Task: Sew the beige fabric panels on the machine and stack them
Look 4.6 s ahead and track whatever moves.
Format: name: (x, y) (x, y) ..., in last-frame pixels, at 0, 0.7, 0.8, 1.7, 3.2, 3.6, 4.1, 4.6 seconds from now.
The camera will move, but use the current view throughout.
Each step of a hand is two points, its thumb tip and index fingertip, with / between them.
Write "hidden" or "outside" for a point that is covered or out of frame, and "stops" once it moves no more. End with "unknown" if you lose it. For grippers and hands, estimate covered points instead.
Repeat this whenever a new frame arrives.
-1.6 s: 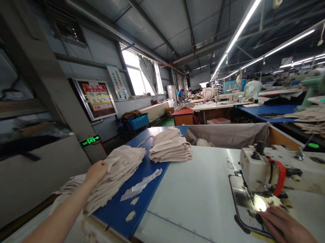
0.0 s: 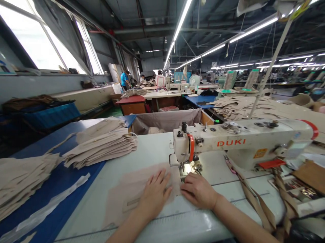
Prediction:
beige zippered fabric panel: (138, 194) (148, 194) (148, 194) (148, 194) (140, 192) (139, 193) stops
small white label: hidden hidden hidden (61, 199) (176, 179) (160, 174) stops
left hand: (170, 187)/(170, 174) (55, 206)/(60, 206) (55, 207)/(61, 208) (53, 205)/(58, 208) (172, 182)/(177, 184) (174, 179)/(177, 182) (174, 179)/(178, 180) (173, 180)/(180, 179)

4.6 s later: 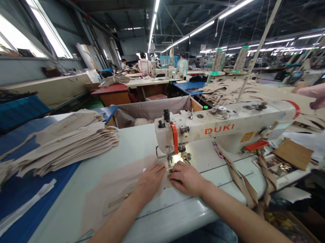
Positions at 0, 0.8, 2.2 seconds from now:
beige zippered fabric panel: (121, 194) (120, 199) (130, 183)
small white label: (146, 169) (147, 174) (152, 165)
left hand: (161, 173)/(168, 171) (163, 182)/(169, 172) (168, 172)/(172, 164)
right hand: (170, 181)/(169, 182) (171, 174)/(171, 176) (173, 166)/(175, 170)

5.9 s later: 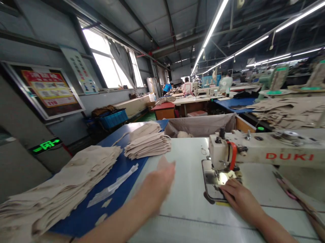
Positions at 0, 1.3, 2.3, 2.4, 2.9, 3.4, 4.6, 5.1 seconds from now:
beige zippered fabric panel: (162, 172) (180, 196) (180, 196) (180, 196) (180, 196) (180, 196) (172, 192) (172, 192)
small white label: hidden hidden hidden hidden (122, 178) (120, 174) (212, 190) (191, 177)
left hand: (169, 175)/(172, 174) (135, 177)/(138, 173) (120, 180)/(122, 182) (119, 179)/(121, 182) (119, 179)/(119, 182) (116, 175)/(117, 178) (206, 190)/(209, 196) (205, 184)/(209, 190)
right hand: (222, 189)/(219, 192) (218, 200)/(214, 202) (218, 201)/(215, 202) (218, 201)/(216, 202) (218, 200)/(214, 201) (219, 199)/(214, 201) (217, 200)/(215, 200) (216, 202)/(215, 201)

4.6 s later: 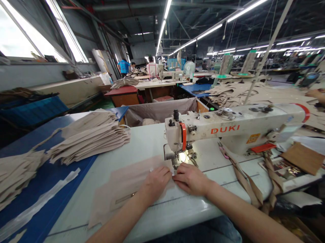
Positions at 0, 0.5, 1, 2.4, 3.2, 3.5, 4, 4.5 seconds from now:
beige zippered fabric panel: (130, 189) (129, 190) (128, 190) (131, 190) (140, 177) stops
small white label: (172, 173) (151, 168) (150, 169) (153, 171) (161, 161) stops
left hand: (166, 175)/(169, 179) (165, 170)/(169, 174) (164, 171)/(170, 172) (169, 179)/(173, 171) (176, 167)/(179, 161) stops
right hand: (175, 182)/(173, 182) (174, 183)/(173, 183) (175, 183)/(174, 183) (175, 175)/(175, 175) (180, 163)/(181, 167) stops

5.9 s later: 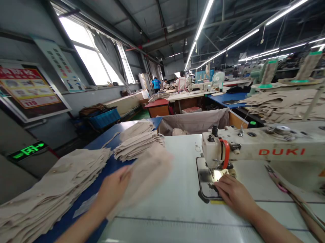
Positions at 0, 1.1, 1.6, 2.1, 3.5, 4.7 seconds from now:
beige zippered fabric panel: (144, 177) (136, 129) stops
beige zippered fabric panel: hidden (43, 188) (41, 186) outside (167, 190) (180, 196)
left hand: (129, 174)/(135, 168) (52, 197)/(46, 200) (51, 185)/(43, 206) outside (200, 195)/(198, 178) (88, 211)/(91, 203)
right hand: (219, 186)/(214, 189) (218, 194)/(215, 187) (219, 194)/(216, 188) (218, 192)/(216, 187) (214, 196)/(213, 198) (216, 200)/(213, 199)

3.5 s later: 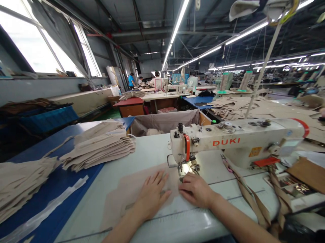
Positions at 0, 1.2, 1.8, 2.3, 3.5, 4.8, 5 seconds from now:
beige zippered fabric panel: (135, 196) (148, 198) (148, 198) (148, 198) (148, 198) (138, 195) (137, 195)
small white label: hidden hidden hidden hidden (68, 197) (173, 178) (158, 173)
left hand: (169, 192)/(169, 176) outside/(13, 242) (36, 225)/(40, 216) (62, 203)/(70, 197) (61, 205)/(67, 205) (171, 181)/(175, 185) (173, 180)/(175, 183)

